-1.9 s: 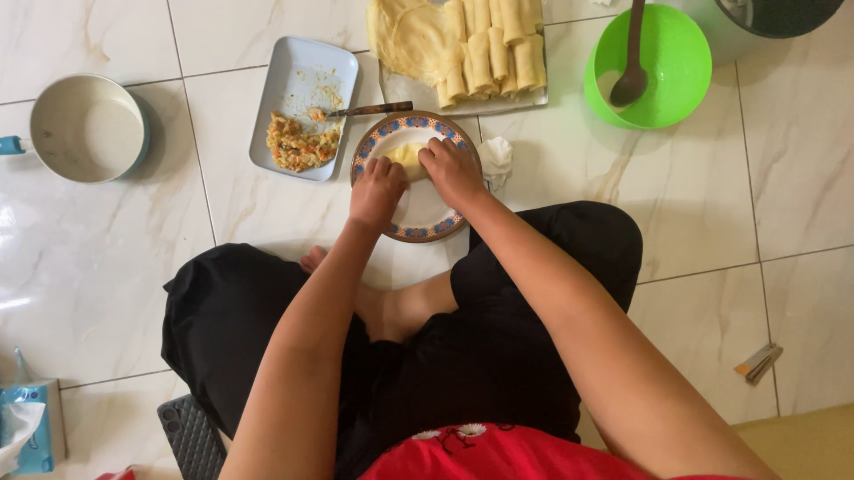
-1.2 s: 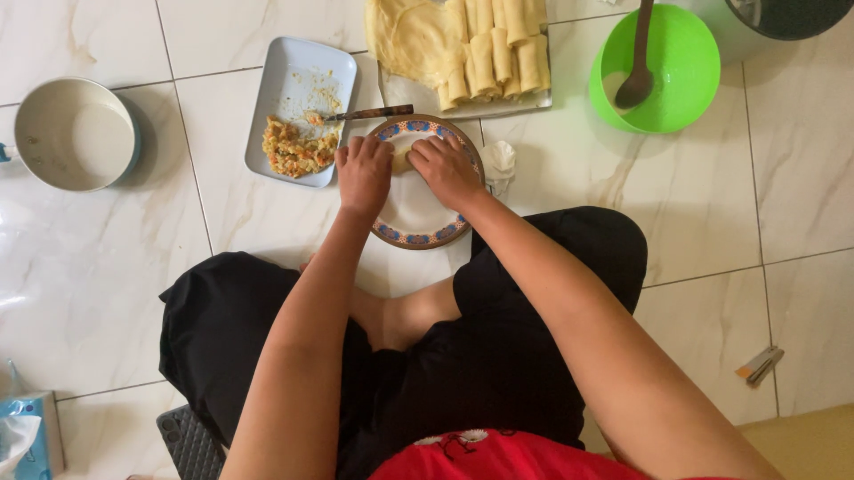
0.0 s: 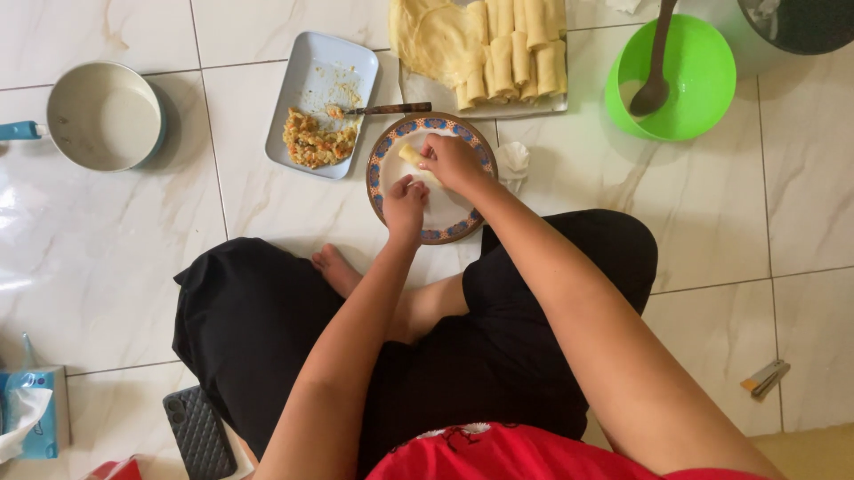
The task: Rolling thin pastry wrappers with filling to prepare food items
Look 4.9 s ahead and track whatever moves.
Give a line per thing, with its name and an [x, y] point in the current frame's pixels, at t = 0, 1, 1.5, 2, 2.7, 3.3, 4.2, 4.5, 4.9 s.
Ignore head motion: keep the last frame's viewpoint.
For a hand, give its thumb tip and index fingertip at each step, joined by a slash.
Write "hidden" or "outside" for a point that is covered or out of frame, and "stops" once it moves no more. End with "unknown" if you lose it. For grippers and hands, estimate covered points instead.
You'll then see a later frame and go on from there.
filled pastry roll: [419, 161] [422, 165] [423, 170] [424, 168] [458, 120] [513, 55] [502, 53] [500, 51] [506, 46]
left hand: [418, 185]/[411, 177] [411, 173]/[411, 165] [416, 163]/[415, 157] [419, 163]/[416, 156] [440, 110]/[444, 105] [476, 64]/[477, 54] [492, 66]/[490, 34] [476, 62]/[483, 35] [453, 63]/[453, 49]
right hand: [420, 166]/[424, 156] [423, 177]/[420, 157] [430, 153]/[427, 147] [422, 172]/[420, 156] [457, 122]/[456, 106] [515, 54]/[517, 45] [514, 52]/[516, 39] [514, 49]/[515, 36] [523, 40]/[525, 28]

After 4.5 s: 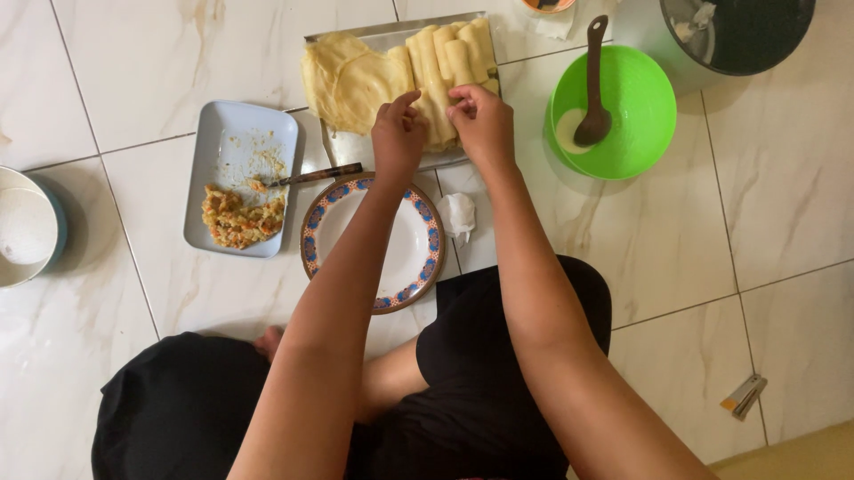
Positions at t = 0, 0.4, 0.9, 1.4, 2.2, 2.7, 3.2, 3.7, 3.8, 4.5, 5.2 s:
thin round pastry wrapper: [355, 84] [355, 84] [358, 82] [358, 80] [368, 142] [356, 228] [366, 239] [367, 249] [368, 249] [367, 268] [367, 268]
left hand: [415, 123]/[418, 94] [390, 127]/[388, 112] [397, 117]/[392, 115] [361, 77]/[360, 85] [335, 120]/[335, 127] [328, 216]/[329, 210] [368, 266]/[364, 265] [374, 274]/[364, 276] [374, 277]/[365, 278] [370, 266]/[370, 269] [384, 194]/[391, 178]
right hand: [451, 111]/[450, 97] [458, 104]/[458, 92] [432, 111]/[430, 104] [428, 112]/[423, 105] [384, 150]/[393, 144] [380, 209]/[380, 194] [399, 242]/[400, 243] [405, 252]/[403, 254] [404, 251]/[400, 246] [449, 131]/[460, 112] [450, 127]/[456, 121]

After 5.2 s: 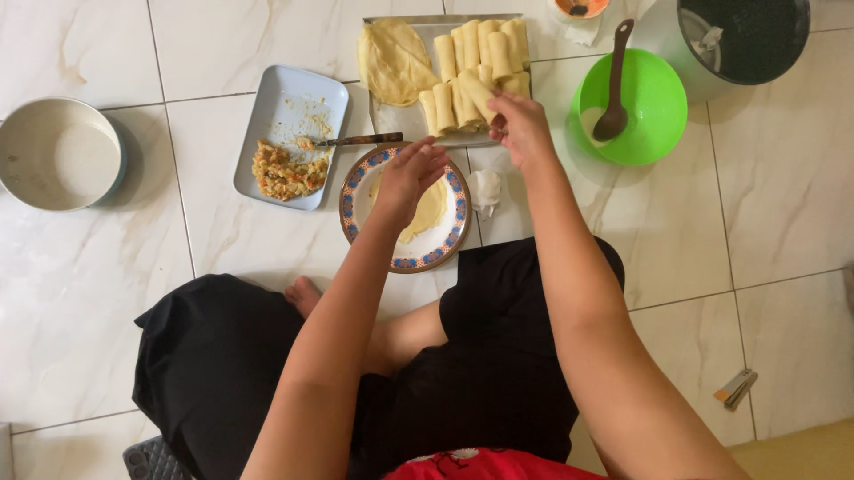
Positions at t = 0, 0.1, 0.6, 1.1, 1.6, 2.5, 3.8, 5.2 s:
filled pastry roll: [479, 97] [463, 109] [389, 181] [387, 193] [393, 202] [390, 206] [389, 173] [396, 171]
left hand: [427, 148]/[432, 139] [423, 133]/[427, 130] [387, 181]/[385, 169] [382, 192]/[382, 180] [397, 199]/[394, 185] [386, 202]/[394, 189] [378, 177]/[384, 158] [388, 182]/[391, 162]
right hand: [488, 100]/[491, 98] [469, 116]/[475, 104] [404, 193]/[406, 173] [405, 189]/[402, 187] [404, 191]/[398, 167] [407, 184]/[399, 183] [414, 202]/[419, 191] [408, 185]/[419, 157]

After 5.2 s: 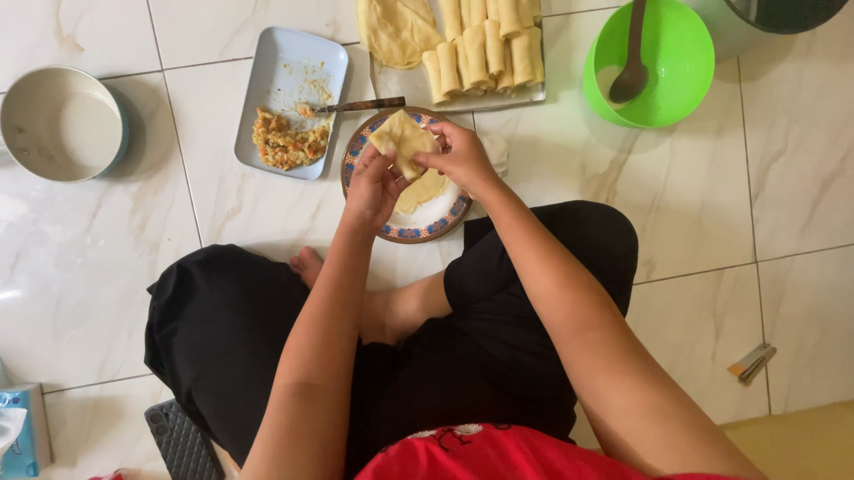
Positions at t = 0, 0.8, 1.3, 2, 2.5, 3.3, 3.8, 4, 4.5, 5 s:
filled pastry roll: [400, 143] [395, 144] [397, 145] [401, 142] [411, 140] [482, 60] [481, 38] [477, 40] [481, 43] [488, 52]
left hand: [391, 154]/[394, 133] [400, 148]/[398, 135] [387, 149]/[388, 137] [387, 143]/[381, 140] [401, 137]/[383, 122] [471, 64]/[455, 29] [465, 43]/[457, 8] [458, 46]/[459, 18] [458, 69]/[465, 51] [422, 123]/[425, 121]
right hand: [412, 157]/[424, 127] [406, 170]/[400, 142] [404, 169]/[395, 141] [410, 167]/[402, 135] [427, 146]/[412, 132] [490, 73]/[481, 59] [490, 49]/[493, 26] [485, 52]/[489, 28] [487, 58]/[487, 41] [481, 75]/[476, 73]

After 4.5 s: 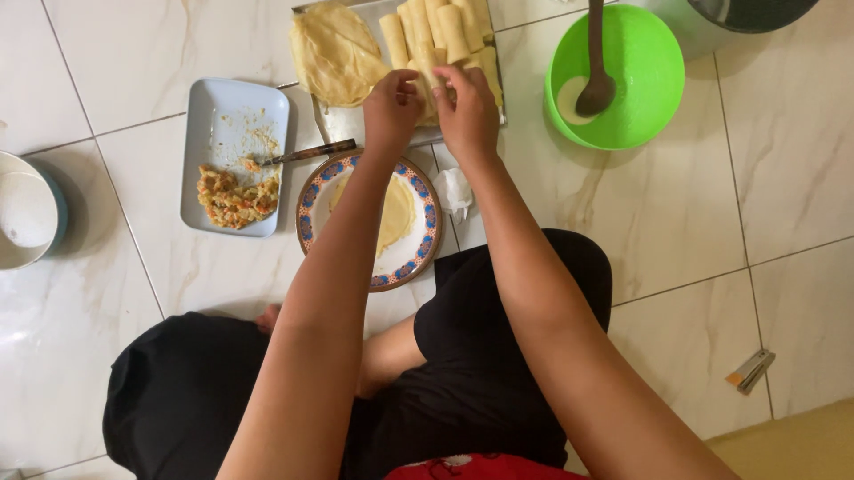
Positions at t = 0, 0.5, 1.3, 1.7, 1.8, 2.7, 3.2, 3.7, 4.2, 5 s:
thin round pastry wrapper: [392, 211] [392, 211] [380, 208] [378, 212] [377, 212] [344, 194] [326, 201] [336, 214] [326, 236] [289, 295]
left hand: [412, 99]/[417, 79] [373, 172]/[377, 169] [338, 218]/[337, 210] [345, 227]/[338, 210] [348, 226]/[338, 207] [341, 194]/[337, 193] [329, 195]/[325, 194] [362, 243]/[350, 223] [347, 235]/[341, 238] [368, 263]/[370, 248]
right hand: [439, 89]/[436, 72] [432, 113]/[427, 111] [392, 188]/[386, 180] [380, 182]/[381, 182] [377, 185]/[378, 184] [359, 173]/[360, 167] [352, 186]/[352, 180] [378, 218]/[382, 218] [381, 232]/[381, 233] [394, 216]/[381, 213]

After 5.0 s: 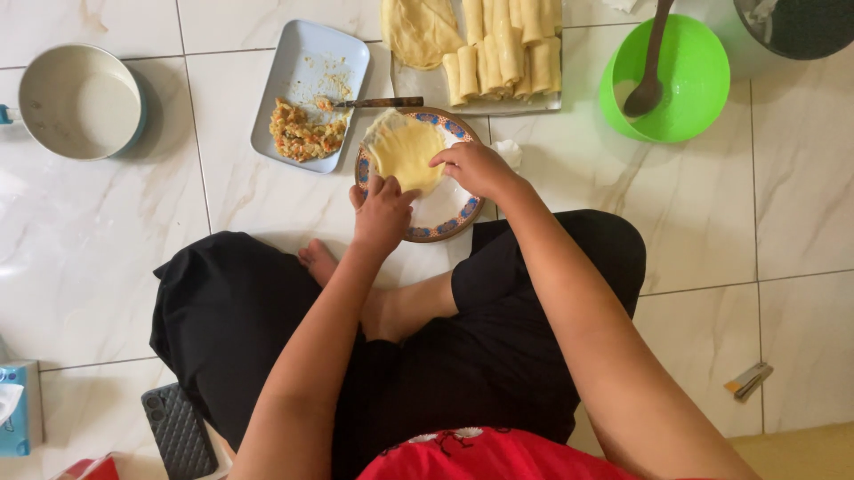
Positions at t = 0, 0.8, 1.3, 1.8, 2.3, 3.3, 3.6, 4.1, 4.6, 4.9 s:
metal utensil with dark patterned handle: [374, 103] [375, 106] [320, 109] [335, 115] [354, 110] [344, 130] [343, 137] [418, 130] [457, 165] [459, 166]
left hand: [409, 212]/[414, 198] [412, 224]/[409, 207] [430, 242]/[418, 219] [427, 243]/[422, 217] [420, 233]/[418, 214] [417, 230]/[415, 212] [416, 231]/[413, 212] [420, 223]/[407, 205] [404, 193]/[396, 186] [406, 197]/[391, 183]
right hand: [444, 168]/[432, 165] [394, 114]/[393, 98] [340, 113]/[329, 103] [348, 115]/[344, 115] [368, 113]/[362, 109] [345, 120]/[344, 122] [336, 129]/[334, 129] [442, 135]/[432, 127] [475, 180]/[463, 163] [478, 180]/[465, 164]

